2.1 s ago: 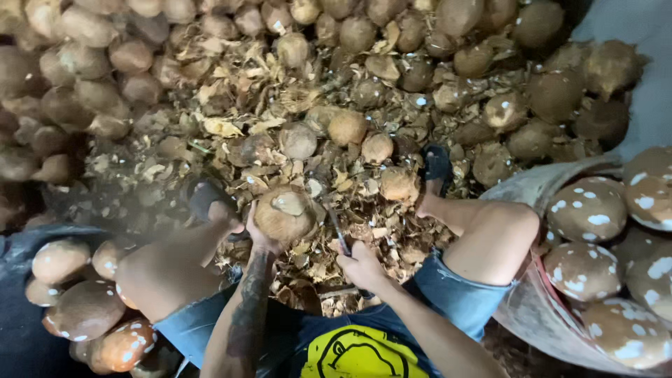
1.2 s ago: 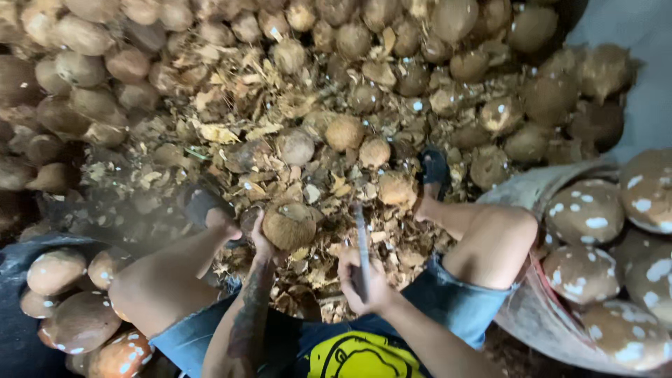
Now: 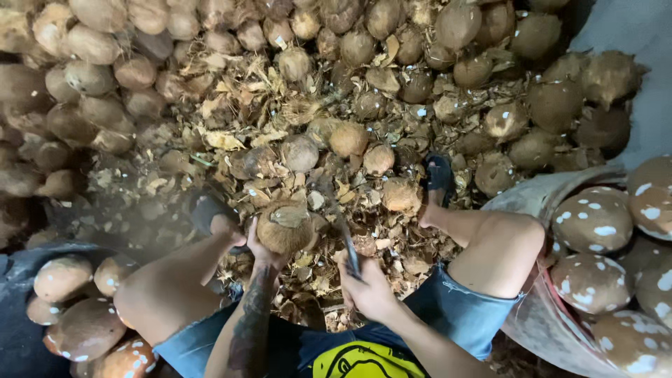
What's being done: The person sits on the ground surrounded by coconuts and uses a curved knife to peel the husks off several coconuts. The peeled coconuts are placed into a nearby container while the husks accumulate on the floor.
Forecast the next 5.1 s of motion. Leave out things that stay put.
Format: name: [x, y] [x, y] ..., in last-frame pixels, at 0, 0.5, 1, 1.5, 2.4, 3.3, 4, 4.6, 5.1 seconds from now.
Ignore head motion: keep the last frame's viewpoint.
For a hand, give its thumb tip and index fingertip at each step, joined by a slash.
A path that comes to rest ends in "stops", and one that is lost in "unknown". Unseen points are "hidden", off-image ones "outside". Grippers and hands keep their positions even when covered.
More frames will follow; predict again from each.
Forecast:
brown coconut: [285, 228] [282, 232] [292, 230] [290, 228] [300, 235] [301, 231] [297, 227] [289, 224] [296, 230]
curved knife: [345, 236] [356, 263] [341, 273] [355, 244] [337, 261] [338, 244] [336, 252] [345, 264] [378, 265]
left hand: [254, 221]/[281, 213] [275, 221]/[316, 234] [259, 219]/[285, 216] [262, 218]/[287, 215] [280, 224]/[291, 217] [280, 220]/[293, 217] [276, 218]/[295, 210] [257, 220]/[280, 208] [281, 220]/[292, 213]
right hand: [340, 277]/[338, 280] [352, 288]/[350, 290] [340, 291]/[341, 296] [339, 283]/[338, 284] [339, 284]/[346, 290] [337, 283]/[342, 291] [334, 297]/[338, 293] [347, 290]/[342, 280] [344, 286]/[347, 285]

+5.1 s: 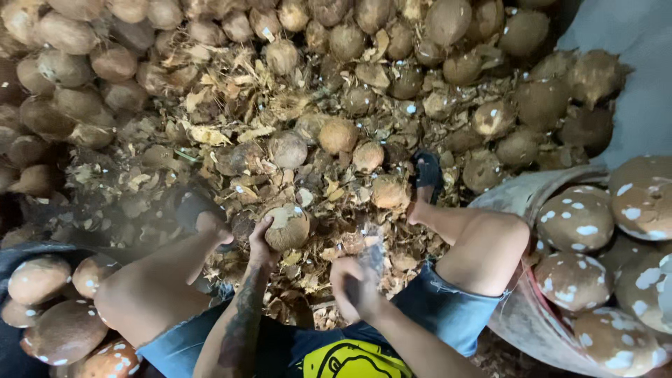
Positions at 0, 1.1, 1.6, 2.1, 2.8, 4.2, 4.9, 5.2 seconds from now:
curved knife: [368, 262] [325, 230] [334, 237] [331, 261] [323, 245] [327, 223] [315, 239] [330, 238]
left hand: [270, 218]/[281, 210] [261, 218]/[268, 208] [263, 224]/[285, 208] [267, 219]/[284, 210] [261, 222]/[272, 206] [251, 217]/[272, 205] [248, 220]/[274, 207] [243, 217]/[271, 208]
right hand: [334, 284]/[337, 283] [324, 277]/[323, 274] [338, 271]/[334, 272] [332, 280]/[331, 273] [332, 269]/[342, 281] [310, 281]/[317, 286] [329, 279]/[328, 282] [329, 273]/[327, 277]

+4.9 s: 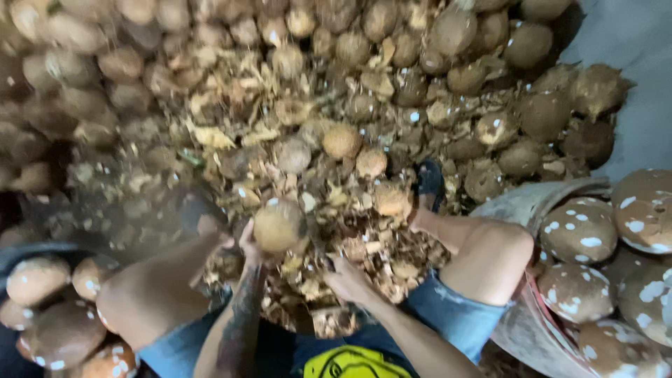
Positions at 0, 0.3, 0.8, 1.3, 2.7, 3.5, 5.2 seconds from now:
curved knife: [318, 244] [334, 243] [322, 251] [316, 249] [318, 248] [347, 317] [330, 238]
right hand: [331, 284]/[329, 288] [331, 278]/[330, 283] [332, 292]/[338, 292] [331, 288]/[328, 266] [331, 288]/[335, 299] [332, 290]/[332, 287] [335, 279]/[335, 286]

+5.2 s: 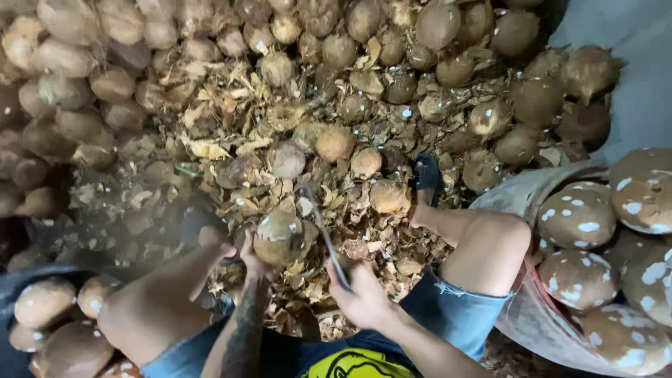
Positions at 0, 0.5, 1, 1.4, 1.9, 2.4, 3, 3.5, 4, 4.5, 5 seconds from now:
brown coconut: [280, 238] [277, 237] [279, 230] [285, 229] [278, 229] [281, 234] [279, 235] [271, 230] [293, 244] [287, 235] [279, 236]
curved knife: [326, 239] [346, 261] [315, 249] [317, 247] [378, 320] [346, 248] [340, 218] [341, 245] [340, 275] [366, 273] [357, 234]
left hand: [246, 232]/[276, 225] [238, 224]/[278, 212] [261, 228]/[277, 222] [265, 228]/[283, 218] [255, 227]/[277, 217] [256, 226]/[280, 223] [253, 227]/[278, 223] [231, 234]/[260, 223] [270, 227]/[291, 225] [268, 232]/[278, 220] [261, 229]/[275, 218]
right hand: [333, 280]/[334, 286] [341, 287]/[343, 287] [322, 282]/[323, 286] [323, 295]/[323, 292] [335, 290]/[331, 296] [333, 284]/[331, 289] [334, 275]/[332, 278] [332, 269]/[339, 274] [335, 287]/[336, 289] [339, 291]/[340, 293] [331, 275]/[332, 285]

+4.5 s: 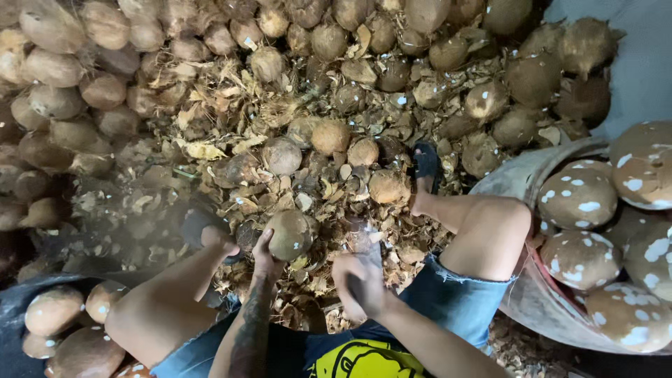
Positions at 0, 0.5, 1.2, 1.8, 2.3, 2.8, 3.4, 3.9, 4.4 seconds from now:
brown coconut: [289, 234] [281, 235] [288, 236] [282, 228] [283, 231] [284, 237] [280, 234] [273, 229] [282, 237]
curved knife: [368, 268] [356, 229] [363, 276] [342, 225] [348, 256] [314, 244] [339, 243] [337, 244] [330, 275]
left hand: [269, 232]/[280, 221] [262, 230]/[276, 218] [262, 224]/[287, 226] [248, 232]/[282, 219] [251, 232]/[276, 216] [268, 227]/[282, 229] [252, 233]/[273, 223] [238, 233]/[271, 213] [281, 237]/[270, 224]
right hand: [342, 286]/[342, 289] [332, 272]/[333, 281] [332, 282]/[333, 281] [328, 277]/[334, 276] [341, 279]/[341, 285] [331, 278]/[332, 282] [328, 304]/[333, 311] [333, 276]/[336, 281] [324, 292]/[331, 291]

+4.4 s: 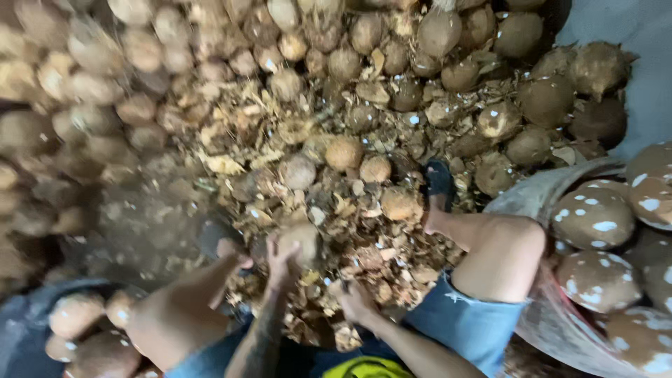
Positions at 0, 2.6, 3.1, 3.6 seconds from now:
curved knife: [344, 286] [345, 273] [350, 269] [362, 306]
left hand: [297, 246]/[286, 234] [278, 237]/[293, 223] [274, 239]/[291, 228] [275, 234]/[294, 235]
right hand: [338, 302]/[346, 301] [343, 289]/[342, 298] [343, 296]/[345, 301] [339, 302]/[342, 308]

